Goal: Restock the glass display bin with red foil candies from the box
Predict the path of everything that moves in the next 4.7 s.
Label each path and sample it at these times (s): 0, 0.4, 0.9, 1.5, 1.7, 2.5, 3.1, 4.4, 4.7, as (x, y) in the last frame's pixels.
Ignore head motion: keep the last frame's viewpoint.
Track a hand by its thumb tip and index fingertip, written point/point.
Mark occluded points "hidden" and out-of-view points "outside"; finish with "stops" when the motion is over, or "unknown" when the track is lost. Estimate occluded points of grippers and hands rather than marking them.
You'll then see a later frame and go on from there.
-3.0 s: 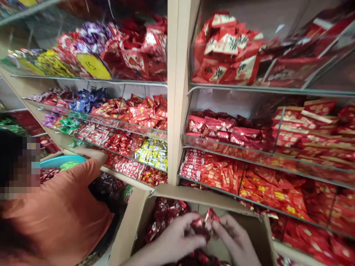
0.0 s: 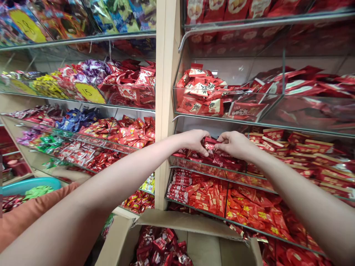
red foil candy: (210, 144) (210, 146) (209, 148) (208, 150) (207, 151) (206, 148) (204, 150) hidden hidden
left hand: (209, 157)/(210, 144) (209, 159)/(215, 145) (203, 156)/(205, 145) (207, 159)/(211, 148) (203, 159)/(209, 146) (197, 158)/(200, 146) (199, 157)/(206, 144) unknown
right hand: (215, 147)/(218, 148) (216, 149)/(217, 150) (215, 152)/(218, 152) (212, 153)/(215, 153) (212, 154)/(215, 154) (212, 155)/(214, 154) (208, 156)/(212, 157) unknown

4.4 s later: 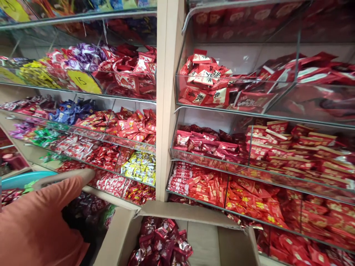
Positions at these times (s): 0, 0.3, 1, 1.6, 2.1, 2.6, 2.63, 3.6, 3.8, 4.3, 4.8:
red foil candy: hidden hidden (196, 137) (198, 138) (209, 136) (225, 175) (225, 178) (229, 203) (229, 148) (206, 140) (207, 140)

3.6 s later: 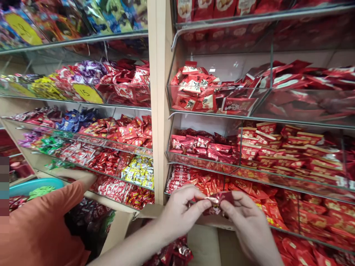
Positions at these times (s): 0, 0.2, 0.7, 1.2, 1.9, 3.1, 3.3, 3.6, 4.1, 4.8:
red foil candy: (219, 202) (218, 150) (200, 143) (200, 144) (207, 144) (232, 171) (238, 192) (226, 200) (227, 194) (213, 146)
left hand: (205, 196)/(206, 197) (192, 153)/(195, 142) (196, 149)/(196, 143) (197, 152)/(197, 143) (203, 146)/(200, 144) (232, 169)/(221, 174) (232, 184)/(223, 194) (226, 203)/(216, 212) (214, 192)/(208, 198) (212, 147)/(213, 147)
right hand: (224, 201)/(224, 193) (227, 152)/(227, 151) (202, 144)/(203, 144) (205, 151)/(202, 141) (214, 151)/(213, 151) (239, 158)/(235, 163) (240, 172)/(236, 174) (236, 188)/(230, 190) (235, 183)/(232, 179) (221, 152)/(219, 155)

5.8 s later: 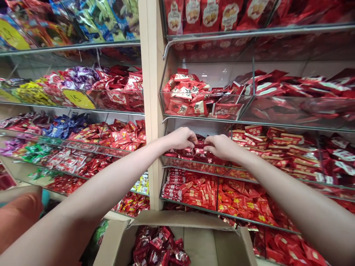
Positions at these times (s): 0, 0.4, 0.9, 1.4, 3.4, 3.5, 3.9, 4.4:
red foil candy: hidden hidden hidden hidden hidden (191, 265) (186, 232) (187, 230)
right hand: (204, 148)/(205, 149) (205, 151)/(207, 153) (208, 156)/(206, 150) (209, 148)/(208, 148) unknown

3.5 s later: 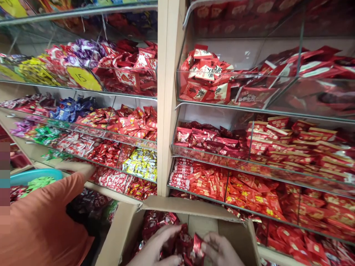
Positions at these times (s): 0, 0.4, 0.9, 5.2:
red foil candy: (197, 246) (198, 219) (199, 217) (199, 207)
left hand: (177, 257)/(181, 227) (201, 218)/(203, 209) (196, 206)/(199, 201) (199, 212)/(203, 218)
right hand: (199, 242)/(205, 252) (203, 215)/(203, 215) (208, 211)/(207, 205) (207, 205)/(203, 207)

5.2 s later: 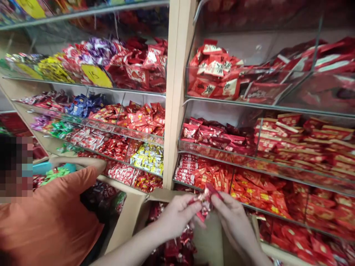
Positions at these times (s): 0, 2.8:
red foil candy: (204, 202) (172, 232)
left hand: (205, 206)/(208, 213) (170, 232)/(173, 228)
right hand: (212, 201)/(208, 203) (185, 235)/(181, 223)

